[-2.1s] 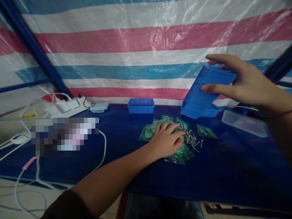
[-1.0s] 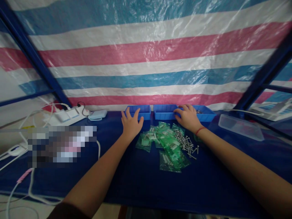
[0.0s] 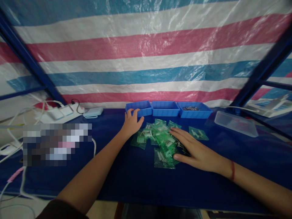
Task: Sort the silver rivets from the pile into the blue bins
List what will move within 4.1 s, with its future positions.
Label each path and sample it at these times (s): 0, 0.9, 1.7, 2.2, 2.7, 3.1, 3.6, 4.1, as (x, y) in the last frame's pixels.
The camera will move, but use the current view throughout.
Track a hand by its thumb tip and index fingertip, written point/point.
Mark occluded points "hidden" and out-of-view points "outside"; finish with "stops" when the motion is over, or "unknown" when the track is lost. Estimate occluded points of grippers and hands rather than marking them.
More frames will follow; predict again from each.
pile of green plastic bags: (162, 142) (162, 142) (163, 145) (164, 147) (167, 148) (167, 146) (165, 144) (164, 141)
small bunch of silver rivets: (182, 147) (180, 141) (180, 127) (158, 127) (166, 132) (166, 132) hidden hidden
left hand: (142, 117)/(139, 110) (156, 122)/(153, 112) (165, 152)/(155, 123) (164, 147)/(153, 119) (167, 142)/(164, 127) (171, 146)/(171, 132) (173, 150)/(171, 131) (170, 168)/(170, 130)
right hand: (177, 156)/(170, 133) (175, 140)/(170, 138) (173, 121)/(172, 123) (155, 125)/(155, 129) (167, 118)/(163, 120) (180, 170)/(179, 139) (173, 157)/(172, 128) (165, 145)/(166, 125)

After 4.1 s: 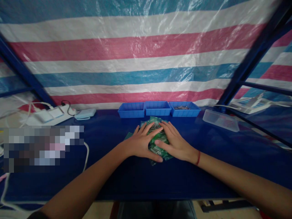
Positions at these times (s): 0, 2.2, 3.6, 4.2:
blue plastic bin: (185, 109) hidden (190, 118) (184, 117)
bunch of silver rivets: (182, 108) hidden (178, 129) (173, 129)

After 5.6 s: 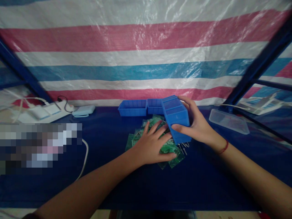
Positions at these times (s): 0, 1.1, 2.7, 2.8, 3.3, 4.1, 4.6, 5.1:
blue plastic bin: (177, 118) (181, 120) hidden (198, 109) (191, 108) stops
left hand: (176, 157)/(174, 134) (175, 157)/(176, 135) (174, 149)/(174, 129) (165, 132)/(165, 118) (151, 112)/(150, 106) (147, 111)/(146, 106) (150, 111)/(149, 107) (150, 111)/(150, 107)

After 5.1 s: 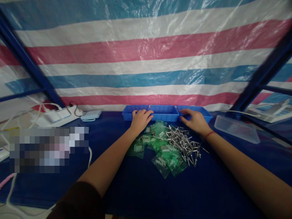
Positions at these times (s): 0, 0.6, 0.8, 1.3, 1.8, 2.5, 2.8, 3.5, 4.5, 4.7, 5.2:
bunch of silver rivets: (184, 144) (184, 144) (184, 144) (178, 138) (178, 137) (178, 126) (161, 127) (160, 133) (163, 135) (167, 135) (167, 135)
left hand: (153, 116)/(153, 113) (152, 117)/(153, 112) (156, 115)/(156, 108) (169, 144)/(167, 130) (168, 144)/(166, 131) (169, 145)/(161, 122) (167, 144)/(157, 118) (165, 141)/(160, 120) (164, 136)/(165, 130) (166, 139)/(164, 132) (158, 132)/(159, 129)
right hand: (181, 117)/(180, 113) (184, 117)/(182, 114) (183, 114)/(182, 110) (173, 140)/(171, 133) (173, 139)/(172, 131) (172, 126)/(172, 121) (157, 126)/(156, 122) (159, 127)/(156, 125) (165, 123)/(164, 122) (169, 123)/(169, 122) (180, 158)/(176, 139)

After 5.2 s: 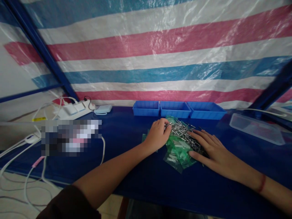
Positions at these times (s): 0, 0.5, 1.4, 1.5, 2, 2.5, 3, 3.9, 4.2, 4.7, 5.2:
bunch of silver rivets: (180, 130) (181, 130) (178, 131) (178, 131) (174, 130) (163, 127) stops
small green plastic bag: hidden hidden hidden hidden hidden (173, 124) (173, 124) (173, 124) (172, 123) (179, 129) (179, 126)
left hand: (170, 127)/(171, 124) (177, 134)/(175, 127) (165, 126)/(171, 120) (168, 127)/(172, 123) (177, 135)/(176, 124) (162, 126)/(168, 120) (171, 130)/(170, 121) (175, 128)/(172, 118) (179, 129)/(176, 131) (170, 115)/(179, 125) (174, 126)/(178, 125)
right hand: (192, 153)/(188, 134) (194, 146)/(189, 140) (186, 125)/(184, 126) (186, 125)/(184, 127) (180, 137)/(176, 126) (185, 130)/(181, 128) (183, 139)/(180, 134) (185, 131)/(182, 131) (180, 122)/(178, 122) (190, 130)/(184, 128) (189, 121)/(178, 123)

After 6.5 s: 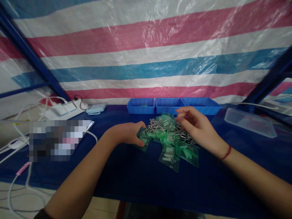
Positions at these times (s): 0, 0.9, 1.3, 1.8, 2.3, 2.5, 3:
small green plastic bag: (143, 137) (169, 118) (166, 119) (152, 103) (149, 101) stops
left hand: (143, 145)/(145, 129) (163, 113)/(166, 114) (168, 116)/(171, 118) (151, 101)/(149, 100) (147, 112)/(146, 114) (147, 134)/(144, 128) (146, 128)/(145, 125)
right hand: (177, 117)/(176, 113) (175, 123)/(178, 127) (180, 124)/(171, 120) (178, 119)/(178, 112) (177, 123)/(176, 115) (176, 125)/(174, 118) (177, 125)/(174, 121)

